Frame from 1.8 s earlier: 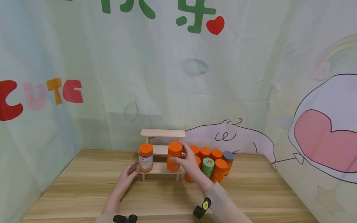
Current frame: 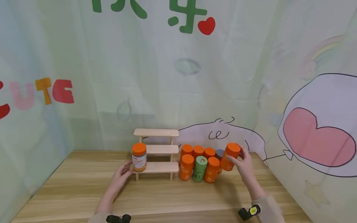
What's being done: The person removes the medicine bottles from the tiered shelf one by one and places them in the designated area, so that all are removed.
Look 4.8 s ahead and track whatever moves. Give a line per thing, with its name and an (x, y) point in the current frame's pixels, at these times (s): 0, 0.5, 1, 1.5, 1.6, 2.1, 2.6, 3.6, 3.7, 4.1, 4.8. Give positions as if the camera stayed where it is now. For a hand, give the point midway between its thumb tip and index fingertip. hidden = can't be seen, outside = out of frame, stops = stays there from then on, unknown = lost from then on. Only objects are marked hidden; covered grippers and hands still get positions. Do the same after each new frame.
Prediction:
orange medicine bottle: (230, 157) (227, 167) (225, 172) stops
right hand: (223, 148) (220, 159) (219, 163) (218, 164) (218, 164) (220, 163) (223, 153) (187, 127) (182, 125) (161, 127) (141, 143)

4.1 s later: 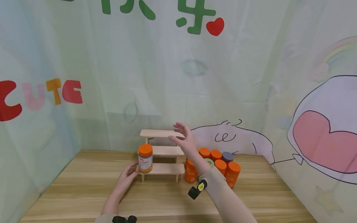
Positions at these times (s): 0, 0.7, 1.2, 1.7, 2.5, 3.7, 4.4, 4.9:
orange bottle with white label: (146, 159) (146, 159) (146, 159) (146, 159) (146, 159) (172, 164) (188, 172) (195, 178)
right hand: (167, 129) (147, 144) (141, 149) (139, 150) (139, 152) (164, 156) (181, 164) (188, 168)

